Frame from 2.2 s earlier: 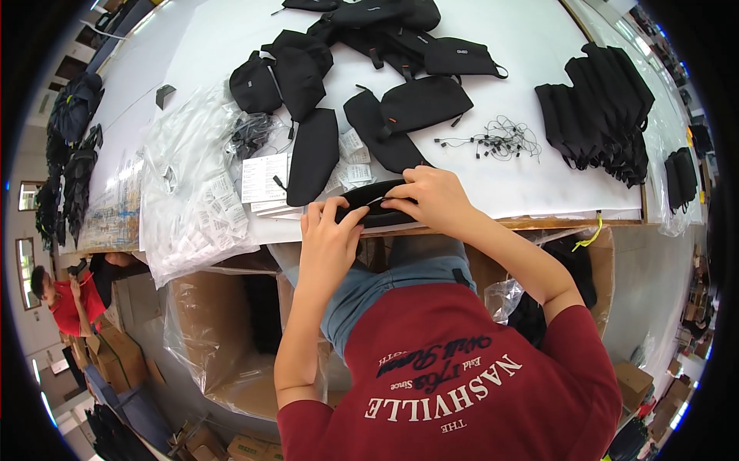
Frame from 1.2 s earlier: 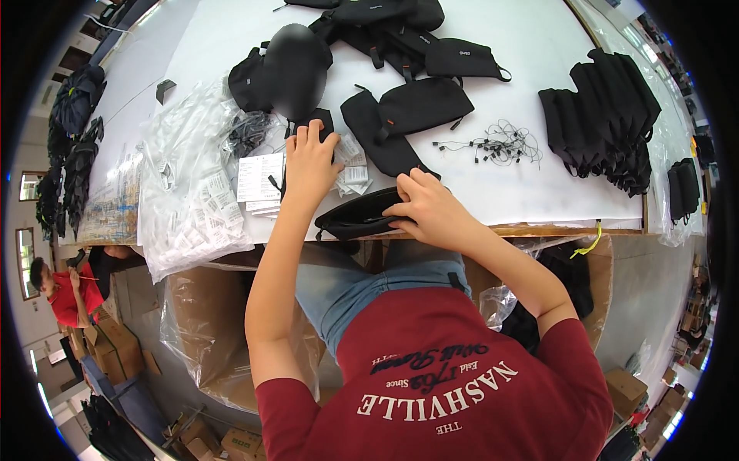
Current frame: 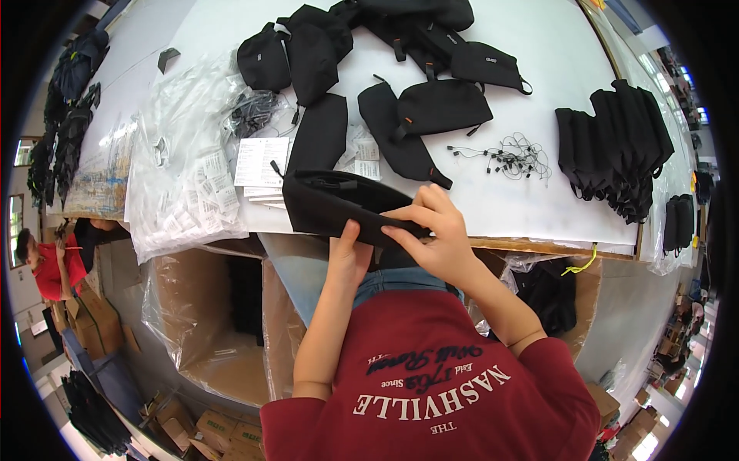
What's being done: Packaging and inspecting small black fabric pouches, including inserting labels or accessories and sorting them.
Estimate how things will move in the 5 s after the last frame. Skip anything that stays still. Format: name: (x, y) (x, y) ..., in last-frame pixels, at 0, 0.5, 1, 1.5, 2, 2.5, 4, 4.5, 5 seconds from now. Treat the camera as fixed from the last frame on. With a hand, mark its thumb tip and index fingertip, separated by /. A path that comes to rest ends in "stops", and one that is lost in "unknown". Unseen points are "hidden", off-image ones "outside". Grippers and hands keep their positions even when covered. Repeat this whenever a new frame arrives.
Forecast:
black zippered fabric pouch: (346, 207) (350, 209) (381, 217) (403, 231) (401, 227) (350, 219) (614, 165) (691, 187) (690, 223)
left hand: (352, 222)/(345, 196) (343, 211)/(340, 188) (374, 216)/(375, 195) (397, 226)/(402, 211) (400, 222)/(395, 207) (321, 193)/(342, 197) outside/(496, 447) outside/(479, 446) (276, 277)/(299, 268)
right hand: (392, 229)/(395, 217) (451, 192)/(440, 194) (414, 221)/(409, 183) (433, 194)/(434, 179) (440, 186)/(445, 178) (404, 277)/(402, 272) (649, 219)/(644, 190) (690, 200)/(696, 202) (663, 179)/(667, 176)

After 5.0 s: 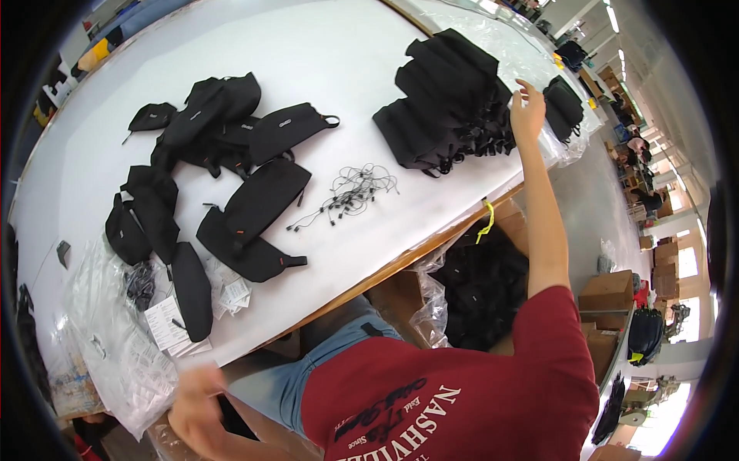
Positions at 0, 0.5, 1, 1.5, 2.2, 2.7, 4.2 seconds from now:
black and white hang tag: (167, 323) (167, 323) (168, 320) (168, 318) (153, 339) (244, 339) (293, 323)
thin black tag string: hidden (390, 186) (384, 146) (378, 143) (360, 120) (284, 298) (291, 296)
left hand: (196, 414)/(205, 402) (182, 345)/(163, 344) (182, 332)/(154, 336) (174, 322)/(151, 325) (154, 344)/(145, 341) (258, 331)/(243, 322) (270, 284)/(265, 283)
right hand: (511, 93)/(514, 85) (397, 191)/(405, 190) (422, 100)/(414, 99) (399, 98)/(392, 104) (364, 96)/(366, 94) (288, 291)/(289, 291) (299, 317)/(306, 318)

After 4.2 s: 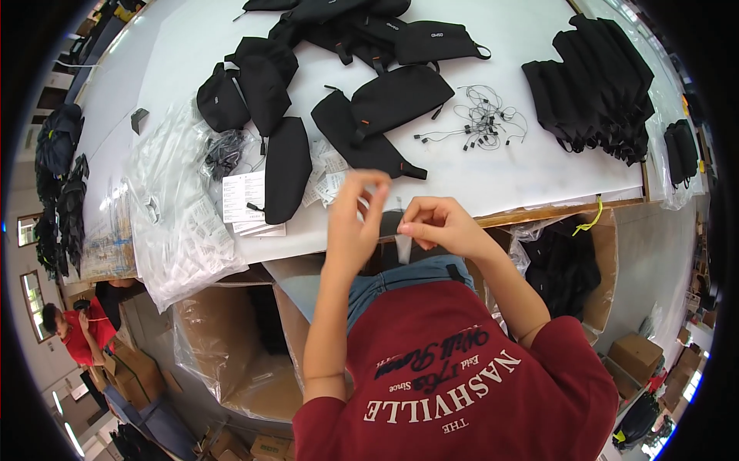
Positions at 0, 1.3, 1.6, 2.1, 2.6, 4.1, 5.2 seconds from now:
black zippered fabric pouch: (401, 98) (385, 162) (386, 163) (388, 164) (388, 164) (391, 232) (372, 215)
black and white hang tag: (400, 236) (401, 220) (401, 219) (398, 219) (391, 244) hidden (434, 239)
thin black tag string: (401, 207) (406, 207) (397, 216) (398, 225) (405, 240) hidden (424, 218)
left hand: (381, 187)/(376, 185) (358, 218)/(361, 214) (390, 225)/(390, 222) (395, 231)/(394, 230) (406, 242)/(400, 241) (374, 244)/(385, 227) (389, 239)/(384, 234)
right hand: (402, 233)/(406, 236) (425, 201)/(427, 192) (412, 212)/(416, 204) (405, 218)/(408, 220) (412, 236)/(419, 239) (418, 242)/(432, 234) (428, 249)/(441, 220)

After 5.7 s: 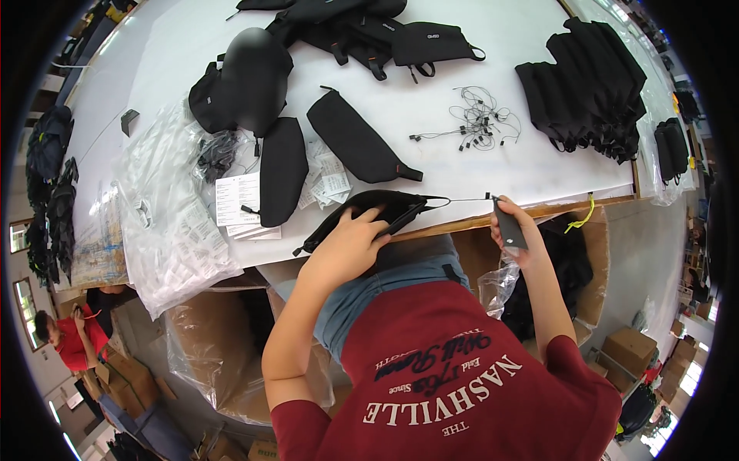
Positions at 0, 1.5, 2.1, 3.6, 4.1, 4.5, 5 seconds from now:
black zippered fabric pouch: (369, 217) (372, 214) (349, 219) (361, 223) (360, 225) (368, 224) (324, 227)
black and white hang tag: (509, 224) (420, 153) hidden hidden hidden hidden hidden
small white desiccant packet: hidden hidden hidden (340, 185) (345, 180) (366, 212) hidden
left hand: (385, 239)/(382, 232) (355, 250)/(354, 232) (362, 238)/(363, 224) (333, 200)/(326, 185) (350, 186)/(344, 172) (359, 217)/(352, 205) (331, 247)/(333, 218)
right hand: (497, 205)/(490, 205) (426, 141)/(417, 144) (371, 228)/(371, 208) (403, 229)/(401, 219) (404, 234)/(404, 225) (402, 233)/(402, 223) (370, 246)/(376, 233)

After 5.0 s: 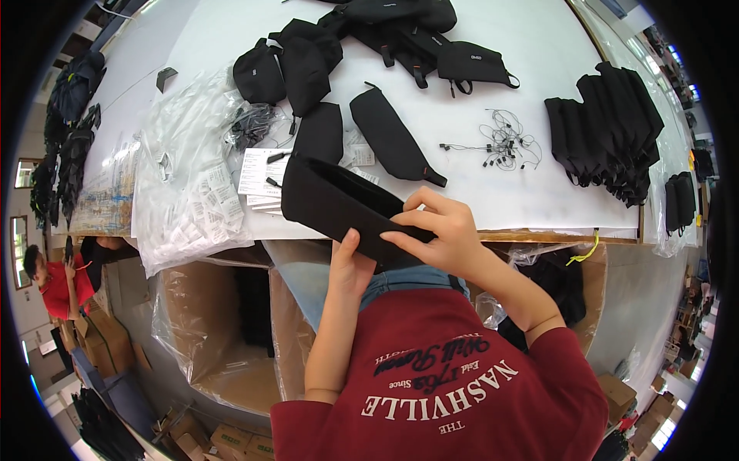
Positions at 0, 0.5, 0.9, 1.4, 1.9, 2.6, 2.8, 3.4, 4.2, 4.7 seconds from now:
black zippered fabric pouch: (349, 211) (379, 213) (397, 225) (358, 208) (342, 209) (343, 211) (359, 219) (380, 230) (388, 219) (395, 232)
left hand: (351, 232)/(356, 207) (377, 228)/(367, 203) (403, 238)/(396, 216) (343, 211)/(363, 203) (332, 210)/(348, 203) (334, 214)/(353, 206) (354, 224)/(358, 203) (384, 243)/(377, 226) (344, 230)/(355, 210) (348, 232)/(345, 201)
right hand: (391, 236)/(399, 224) (417, 198)/(400, 194) (433, 168)/(437, 156) (399, 253)/(408, 241) (392, 286)/(398, 273) (386, 288)/(392, 274) (399, 260)/(381, 227) (451, 183)/(432, 155) (410, 258)/(401, 216) (442, 230)/(429, 191)

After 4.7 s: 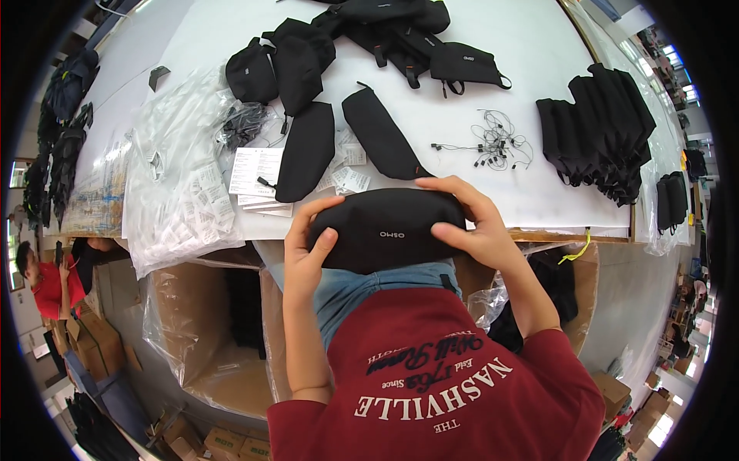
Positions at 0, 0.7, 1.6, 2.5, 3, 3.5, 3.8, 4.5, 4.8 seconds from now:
black zippered fabric pouch: (388, 230) (441, 225) (644, 108) (652, 116) stops
black and white hang tag: (255, 172) (255, 172) (255, 172) (255, 172) (248, 173) (237, 180) (234, 208) (371, 230) (398, 234)
thin black tag string: hidden hidden hidden (515, 162) (521, 157) (565, 132) (569, 125) (527, 156) (428, 218)
left hand: (341, 230)/(338, 198) (361, 225)/(360, 194) (326, 204)/(334, 206) (268, 185)/(244, 175) (251, 186)/(219, 180) (226, 195)/(211, 185) (240, 212)/(214, 201) (379, 229)/(372, 225) (407, 230)/(398, 225)
right hand: (436, 229)/(423, 189) (499, 229)/(487, 198) (654, 131)/(656, 128) (519, 176)/(525, 171) (533, 158)/(537, 159) (599, 108)/(599, 101) (584, 106)/(588, 90) (529, 152)/(525, 110) (433, 224)/(427, 184)

